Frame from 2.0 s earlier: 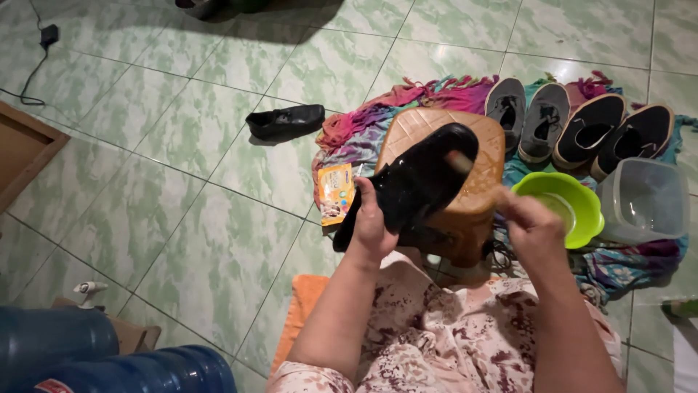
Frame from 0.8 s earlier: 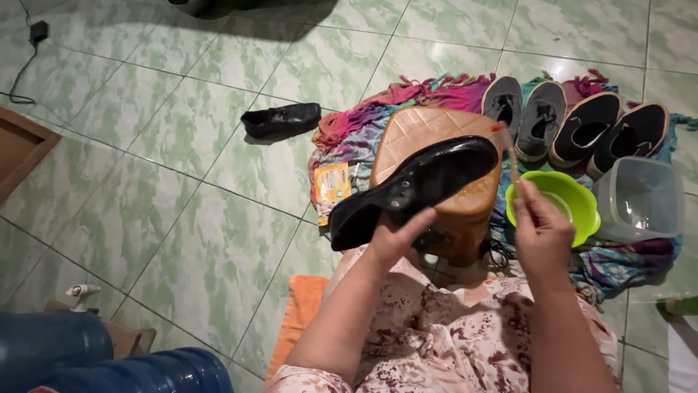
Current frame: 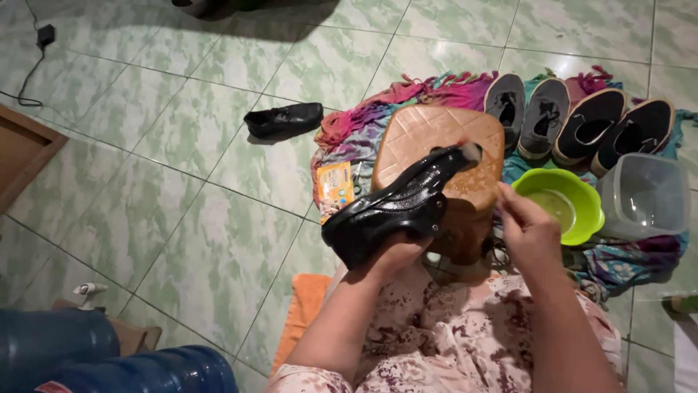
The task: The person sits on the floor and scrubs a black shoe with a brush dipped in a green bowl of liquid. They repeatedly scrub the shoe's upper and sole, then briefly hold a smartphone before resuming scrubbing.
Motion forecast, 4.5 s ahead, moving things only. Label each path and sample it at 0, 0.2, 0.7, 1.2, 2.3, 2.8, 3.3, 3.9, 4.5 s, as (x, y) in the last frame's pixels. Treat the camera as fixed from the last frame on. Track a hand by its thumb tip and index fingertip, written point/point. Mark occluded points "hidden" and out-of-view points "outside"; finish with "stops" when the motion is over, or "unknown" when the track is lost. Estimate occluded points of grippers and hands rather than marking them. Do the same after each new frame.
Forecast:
black leather shoe: (399, 207) (399, 201) (396, 203) (395, 203) (395, 206) (398, 198) (412, 190) (410, 196) (408, 194)
toothbrush: (487, 175) (418, 224) (448, 224) (443, 222) (428, 201) (490, 165) (421, 208) (453, 195) (478, 179)
left hand: (423, 232)/(418, 212) (399, 264)/(397, 246) (414, 230)/(415, 221) (414, 228)/(418, 226) (409, 231)/(411, 226) (413, 220)/(411, 211) (380, 184)/(413, 182) (368, 183)/(413, 185) (358, 176)/(414, 177)
right hand: (498, 209)/(493, 187) (459, 252)/(440, 236) (492, 253)/(467, 228) (480, 254)/(457, 244) (453, 235)/(441, 215) (502, 200)/(500, 181) (444, 235)/(435, 219) (477, 233)/(467, 212) (508, 220)/(497, 186)

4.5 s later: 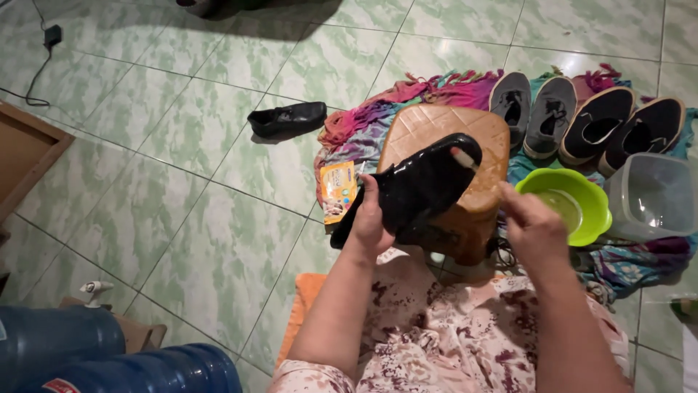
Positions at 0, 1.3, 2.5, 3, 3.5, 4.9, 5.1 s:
black leather shoe: (412, 191) (459, 155) (438, 176) (449, 184) (460, 191) (477, 183) (487, 186)
toothbrush: (483, 176) (497, 173) (485, 176) (473, 191) (472, 208) (479, 225) (487, 225)
left hand: (363, 173)/(419, 174) (428, 103)/(437, 122) (430, 209)/(379, 168) (436, 231)/(391, 180) (440, 245)/(406, 191) (468, 230)/(445, 169) (455, 235)/(440, 179)
right hand: (513, 217)/(503, 182) (510, 203)/(505, 188) (501, 225)/(491, 187) (499, 234)/(487, 199) (490, 254)/(478, 219) (546, 285)/(500, 230) (552, 283)/(506, 228)

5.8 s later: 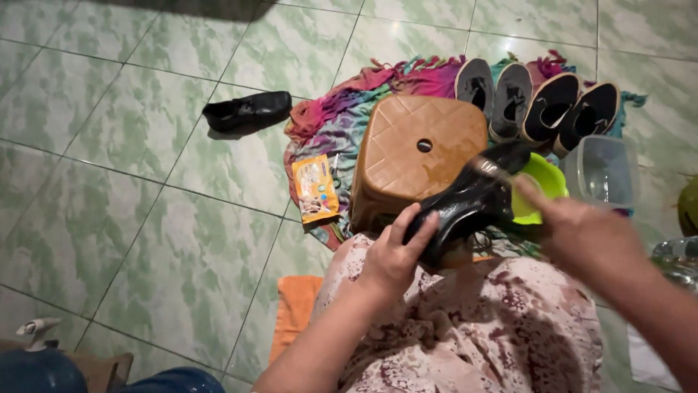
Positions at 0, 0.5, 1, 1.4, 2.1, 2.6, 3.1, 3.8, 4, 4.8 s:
black leather shoe: (467, 202) (443, 184) (433, 184) (433, 183) (434, 184) (439, 183) (442, 193) (435, 179) (425, 176) (419, 178)
toothbrush: (504, 178) (509, 152) (493, 161) (463, 183) (471, 187) (468, 163) (506, 166) (503, 146) (452, 180) (458, 173)
left hand: (406, 245)/(434, 218) (407, 241)/(398, 203) (407, 240)/(386, 192) (408, 239)/(385, 192) (404, 231)/(386, 190) (399, 238)/(402, 203) (385, 249)/(406, 225) (383, 233)/(386, 202) (388, 231)/(374, 192) (383, 227)/(368, 184)
right hand: (557, 228)/(518, 180) (528, 194)/(515, 154) (511, 201)/(499, 164) (493, 227)/(470, 188) (508, 233)/(480, 187) (490, 212)/(475, 172) (526, 211)/(515, 171) (506, 189)/(508, 152) (471, 221)/(459, 185) (482, 219)/(462, 179)

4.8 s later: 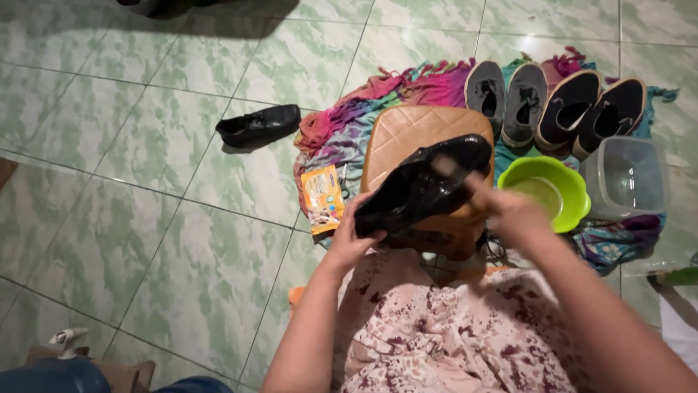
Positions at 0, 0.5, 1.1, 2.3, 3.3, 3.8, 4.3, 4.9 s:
black leather shoe: (422, 186) (424, 183) (423, 179) (435, 171) (454, 179) (461, 191) (472, 202) (458, 192)
toothbrush: (464, 179) (503, 151) (463, 209) (453, 204) (437, 227) (493, 186) (457, 224) (497, 190)
left hand: (387, 236)/(371, 194) (389, 227)/(371, 184) (391, 220)/(369, 193) (409, 223)/(392, 190) (425, 231)/(393, 173) (416, 248)/(393, 198) (411, 257)/(433, 221) (416, 257)/(419, 209)
right hand: (490, 226)/(468, 185) (520, 187)/(509, 157) (480, 245)/(468, 212) (479, 255)/(461, 217) (492, 278)/(455, 233) (536, 234)/(510, 184) (504, 277)/(471, 230) (531, 248)/(512, 192)

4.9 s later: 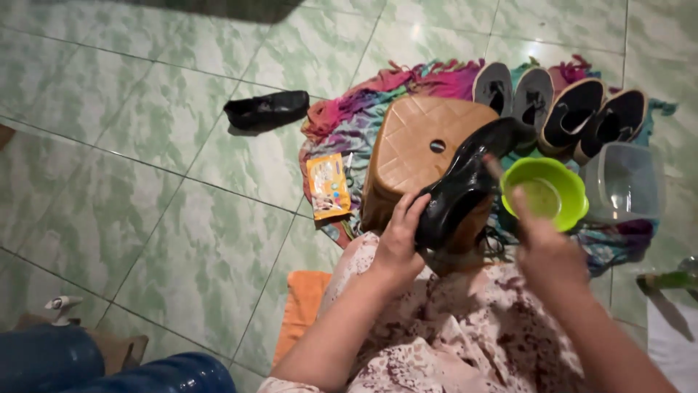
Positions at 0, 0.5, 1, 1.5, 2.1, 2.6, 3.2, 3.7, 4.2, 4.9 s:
black leather shoe: (467, 182) (457, 173) (454, 175) (452, 177) (448, 180) (450, 179) (475, 189) (482, 194) (476, 191) (475, 190)
toothbrush: (504, 183) (434, 237) (440, 237) (462, 218) (460, 210) (432, 234) (509, 222) (496, 248) (458, 264) (495, 236)
left hand: (420, 244)/(428, 197) (409, 236)/(413, 190) (406, 236)/(411, 190) (414, 231)/(407, 187) (418, 241)/(401, 187) (416, 240)/(403, 186) (416, 250)/(435, 197) (422, 256)/(445, 205) (417, 248)/(436, 199) (417, 253)/(438, 204)
right hand: (533, 241)/(518, 186) (479, 272)/(448, 240) (482, 256)/(456, 239) (503, 252)/(471, 215) (503, 244)/(472, 207) (468, 276)/(443, 237) (544, 274)/(519, 227) (525, 281)/(515, 272) (472, 285)/(463, 296) (525, 259)/(499, 266)

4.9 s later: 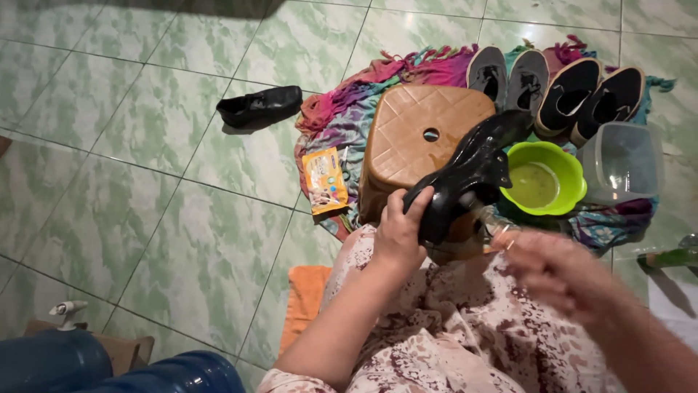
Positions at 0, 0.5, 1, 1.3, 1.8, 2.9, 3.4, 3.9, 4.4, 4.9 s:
black leather shoe: (467, 175) (468, 175) (471, 172) (459, 171) (463, 170) (458, 168) (467, 171) (466, 170) (460, 169) (453, 161)
toothbrush: (487, 218) (500, 206) (508, 201) (485, 213) (504, 197) (463, 224) (488, 203) (466, 223) (453, 236) (484, 194)
left hand: (412, 240)/(430, 190) (415, 242)/(432, 193) (415, 246)/(434, 196) (408, 237)/(423, 188) (410, 239)/(429, 190) (409, 234)/(422, 185) (413, 239)/(431, 189) (408, 234)/(428, 186) (409, 232)/(421, 185) (405, 229)/(415, 178)
right hand: (518, 240)/(492, 248) (518, 220)/(492, 224) (519, 203)/(492, 203) (496, 228)/(474, 221) (518, 201)/(490, 203) (470, 231)/(478, 265) (496, 210)/(473, 211) (485, 245)/(467, 226) (475, 252)/(455, 242) (526, 224)/(500, 198)

